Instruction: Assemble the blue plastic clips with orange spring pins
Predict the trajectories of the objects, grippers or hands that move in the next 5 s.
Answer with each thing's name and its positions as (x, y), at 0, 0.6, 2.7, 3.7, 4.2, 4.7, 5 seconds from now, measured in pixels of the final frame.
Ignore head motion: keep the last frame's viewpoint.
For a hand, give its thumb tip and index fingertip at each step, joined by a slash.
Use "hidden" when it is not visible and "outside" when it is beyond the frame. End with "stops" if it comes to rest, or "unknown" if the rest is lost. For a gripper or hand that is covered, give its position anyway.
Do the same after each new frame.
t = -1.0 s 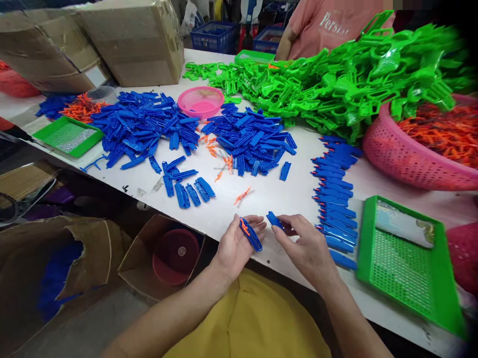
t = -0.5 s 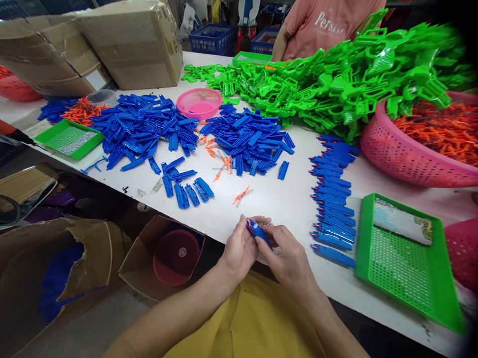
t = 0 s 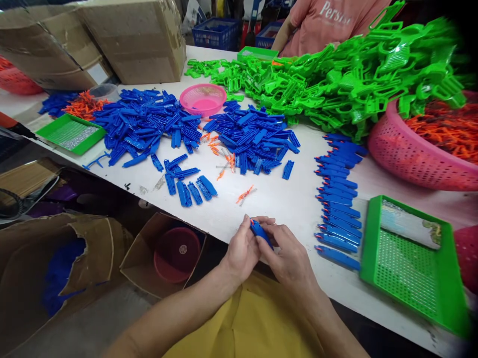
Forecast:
blue clip base with orange pin: (259, 233) (270, 235) (336, 253) (341, 266) stops
blue clip cover: (261, 231) (272, 233) (338, 252) (343, 265) stops
pile of blue clip covers: (252, 137) (252, 137) (252, 137) (252, 137) (247, 136) (252, 138) (243, 138)
blue clip cover: (288, 170) (288, 170) (288, 170) (288, 170) (274, 167) hidden hidden
left hand: (249, 214)/(268, 219) (267, 234)/(270, 225) unknown
right hand: (262, 237)/(259, 227) (270, 241)/(268, 236) (327, 250)/(326, 242) (312, 143)/(308, 145) (278, 131)/(273, 140) (265, 135)/(280, 129) (256, 133)/(269, 123)

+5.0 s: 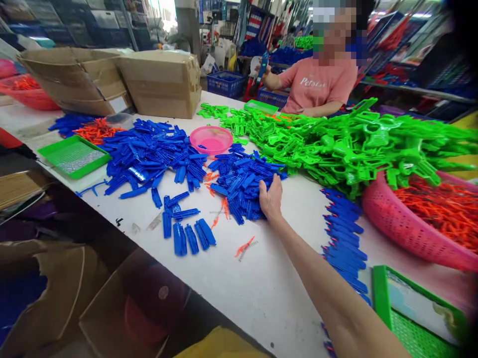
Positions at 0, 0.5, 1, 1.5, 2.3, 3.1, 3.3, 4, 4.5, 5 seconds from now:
blue clip base: (191, 239) (191, 242) (202, 252) (220, 274) (234, 268) (234, 268) (234, 268) (234, 268) (234, 268) (231, 276)
blue clip cover: hidden hidden (237, 223) (253, 233) (284, 252) stops
orange spring pin: (244, 248) (244, 248) (244, 248) (244, 248) (252, 251) (271, 257) (271, 257) (276, 260) (273, 286) (273, 283)
orange spring pin: (249, 244) (249, 244) (249, 244) (249, 244) (246, 245) (261, 250) (263, 253) (262, 255) (253, 242) (253, 242)
right hand: (259, 181)/(271, 171) (224, 230)/(214, 221) (241, 226)/(239, 227) (269, 249)/(263, 241) (261, 256)/(252, 255) (278, 261)/(272, 261) (279, 263)/(274, 261) (284, 264)/(279, 264) (284, 280)/(274, 282) (272, 292)/(277, 290)

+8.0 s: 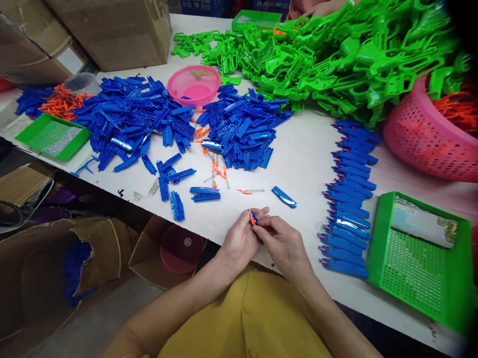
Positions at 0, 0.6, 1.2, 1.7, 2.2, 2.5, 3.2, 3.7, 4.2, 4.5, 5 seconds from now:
blue clip base: (255, 225) (254, 223) (251, 225) (244, 228) (251, 223) (254, 222) stops
blue clip cover: (284, 197) (284, 197) (284, 197) (279, 210) (275, 212) (257, 222) stops
orange spring pin: (253, 221) (252, 222) (246, 220) (238, 223) (246, 218) (247, 213) hidden hidden hidden hidden (248, 208)
left hand: (253, 210)/(258, 215) (255, 213)/(259, 212) (247, 210)/(251, 209) (237, 211)/(244, 210) (237, 203)/(252, 205) (238, 202)/(255, 204) (259, 211)/(258, 206) (259, 211)/(259, 207) (259, 211)/(259, 207) (259, 212)/(259, 206) (259, 212)/(255, 204)
right hand: (257, 226)/(254, 227) (258, 228)/(254, 223) (268, 228)/(261, 217) (293, 214)/(279, 213) (272, 215)/(273, 210) (259, 228)/(259, 223) (257, 227)/(256, 219) stops

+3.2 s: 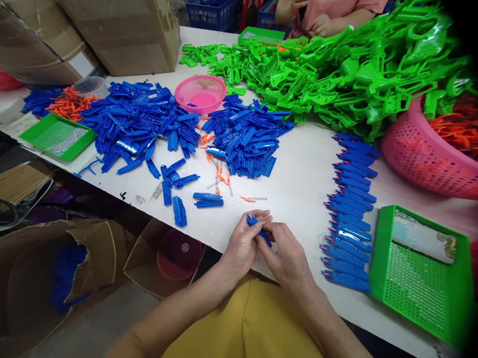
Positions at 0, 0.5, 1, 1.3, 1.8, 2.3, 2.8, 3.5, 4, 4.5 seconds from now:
left hand: (263, 220)/(262, 214) (264, 219)/(263, 215) (263, 220)/(263, 215) (263, 220)/(263, 215) (263, 220)/(259, 212) (263, 220)/(259, 212) (259, 218)/(257, 212) (257, 219)/(256, 214) (261, 222)/(262, 216) (260, 226)/(259, 224)
right hand: (261, 236)/(259, 227) (262, 236)/(258, 226) (261, 236)/(258, 226) (261, 237)/(257, 226) (261, 236)/(258, 227) (261, 235)/(258, 226) (258, 236)/(258, 225) (258, 239)/(259, 228) (271, 237)/(269, 221) (273, 236)/(270, 236)

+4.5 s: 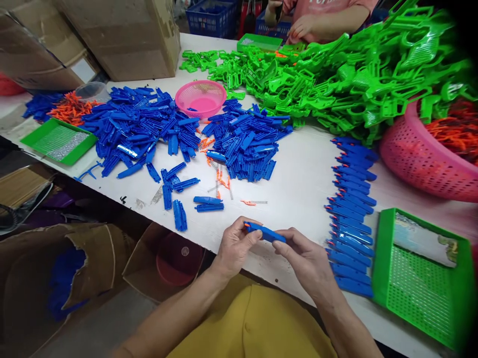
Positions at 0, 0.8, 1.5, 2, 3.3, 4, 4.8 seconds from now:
blue clip base: (265, 234) (302, 208) stops
blue clip cover: (267, 233) (303, 207) stops
orange spring pin: (247, 225) (269, 211) (288, 199) stops
orange spring pin: (253, 203) (250, 205) (250, 210) (253, 225) (253, 227) (254, 227) (233, 235)
blue clip base: (207, 200) (212, 204) (210, 210) (242, 227) (254, 233) (256, 229) (239, 241)
left hand: (261, 232)/(259, 229) (207, 208)/(215, 201) (221, 208)/(222, 202) (258, 221)/(253, 226) (246, 216)/(259, 220) (248, 216)/(261, 219) (238, 228)/(241, 225)
right hand: (274, 241)/(271, 241) (263, 208)/(260, 205) (255, 213)/(253, 217) (259, 229)/(258, 230) (259, 233)/(257, 235) (259, 232)/(258, 236) (264, 191)/(263, 184)

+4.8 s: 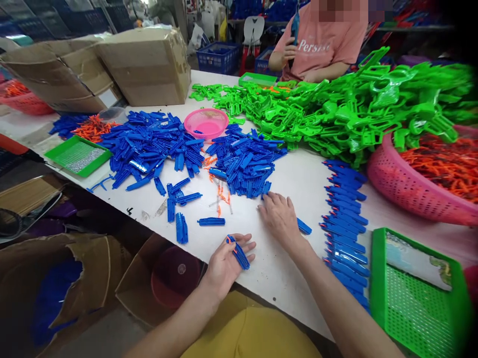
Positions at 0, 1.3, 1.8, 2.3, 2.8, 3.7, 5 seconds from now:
orange spring pin: (233, 247) (241, 247) (247, 242) (250, 242) (250, 241) (244, 241) (277, 220)
blue clip base: (238, 253) (246, 253) (256, 254) (258, 252) (264, 251) (260, 250) (289, 228)
blue clip cover: (266, 189) (276, 248) (257, 252) (259, 250) (265, 250) (261, 249) (290, 227)
blue clip base: (211, 222) (211, 222) (211, 222) (211, 222) (211, 222) (211, 222) (232, 240)
left hand: (238, 241)/(241, 238) (233, 230)/(249, 236) (241, 233)/(262, 239) (264, 247)/(265, 241) (264, 252)/(266, 242) (259, 246)/(252, 250) (237, 241)/(237, 232)
right hand: (263, 207)/(262, 199) (273, 251)/(273, 244) (258, 256)/(255, 246) (261, 257)/(256, 246) (274, 259)/(269, 253) (265, 261)/(264, 249) (273, 245)/(271, 247)

